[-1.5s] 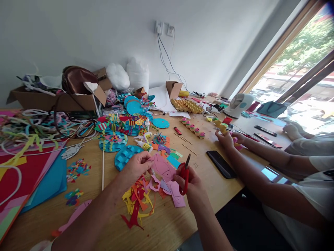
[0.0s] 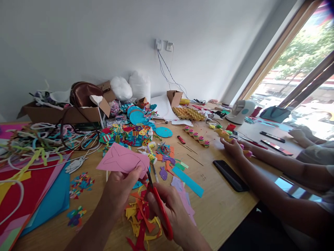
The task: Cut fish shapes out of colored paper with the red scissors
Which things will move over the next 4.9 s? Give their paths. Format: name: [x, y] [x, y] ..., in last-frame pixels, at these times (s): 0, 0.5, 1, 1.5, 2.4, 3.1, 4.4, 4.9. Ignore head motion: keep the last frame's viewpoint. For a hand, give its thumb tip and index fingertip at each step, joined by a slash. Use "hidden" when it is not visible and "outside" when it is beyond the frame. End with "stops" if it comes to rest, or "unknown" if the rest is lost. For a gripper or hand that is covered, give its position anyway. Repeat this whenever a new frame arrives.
red-handled scissors: [156, 198] [160, 198] [161, 199] [162, 200] [164, 201] [165, 203] stops
pink paper with fish outline: [123, 160] [128, 162] [130, 163] [132, 163] [136, 165] [137, 165] [139, 165] [140, 166]
left hand: [144, 168]/[144, 172] [146, 169]/[146, 173] [149, 170]/[149, 175] [151, 171]/[151, 176] [154, 175]/[155, 177] [155, 173]/[154, 176] [156, 175]/[155, 181] [157, 179]/[155, 185]
right hand: [143, 192]/[152, 211] [147, 193]/[154, 209] [149, 192]/[157, 212] [152, 193]/[154, 212] [154, 195]/[159, 214] [155, 196]/[155, 212] [153, 197]/[159, 215] [156, 198]/[161, 217]

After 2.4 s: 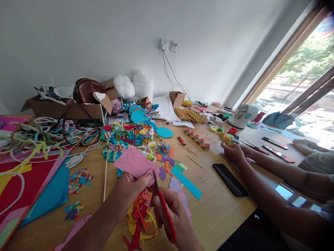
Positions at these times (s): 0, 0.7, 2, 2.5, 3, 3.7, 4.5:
pink paper with fish outline: [136, 163] [136, 164] [139, 164] [140, 165] [142, 166] [142, 167] [145, 169]
left hand: [153, 174]/[153, 176] [154, 173]/[153, 176] [155, 175]/[154, 180] [156, 178]/[154, 184] [155, 180]/[155, 184] [155, 175]/[152, 180] [158, 175]/[155, 179]

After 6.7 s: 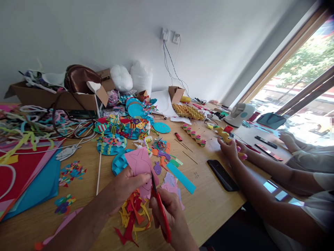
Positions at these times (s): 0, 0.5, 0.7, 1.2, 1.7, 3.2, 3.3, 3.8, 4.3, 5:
pink paper with fish outline: [141, 167] [141, 168] [141, 168] [142, 170] [142, 171] [145, 175] stops

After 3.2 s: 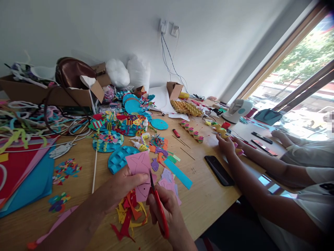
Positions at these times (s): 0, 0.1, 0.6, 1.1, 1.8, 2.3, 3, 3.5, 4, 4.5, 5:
pink paper with fish outline: [140, 172] [140, 172] [140, 173] [141, 174] [140, 174] [142, 176] [141, 177] [141, 179] [138, 178] stops
left hand: [153, 177]/[151, 180] [152, 177]/[151, 179] [150, 178]/[150, 179] [151, 175]/[149, 178] [150, 174]/[150, 179] [152, 177]/[152, 182] [150, 174]/[150, 177] [149, 178]/[149, 178] [150, 174]/[151, 172] [149, 173]/[148, 172] [147, 164]/[146, 167]

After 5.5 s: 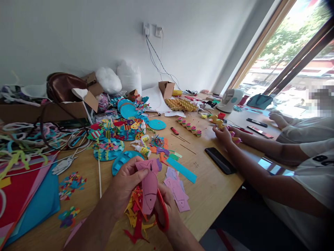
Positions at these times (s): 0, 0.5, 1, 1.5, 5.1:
red-handled scissors: [161, 206] [162, 210] [162, 217] [162, 220] [166, 222]
pink paper with fish outline: [149, 183] [152, 182] [153, 184] [155, 185] [163, 193]
left hand: [152, 168]/[146, 169] [151, 170]/[146, 175] [151, 169]/[146, 179] [152, 170]/[147, 179] [154, 173]/[149, 183]

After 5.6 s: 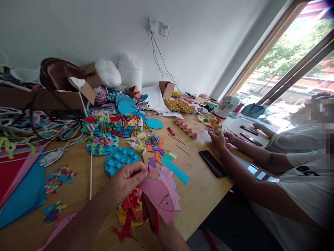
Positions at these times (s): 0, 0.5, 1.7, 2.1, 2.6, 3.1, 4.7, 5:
red-handled scissors: [157, 220] hidden [157, 176] [149, 167] [159, 150] [145, 153] [130, 176] [131, 174]
pink paper with fish outline: [156, 193] [154, 204] [119, 195] [119, 197] [128, 152] [114, 152] hidden [103, 154]
left hand: [151, 171]/[144, 182] [151, 176]/[139, 185] [134, 175]/[136, 167] [137, 176]/[140, 165] [139, 162]/[136, 160] [127, 152]/[129, 154] unknown

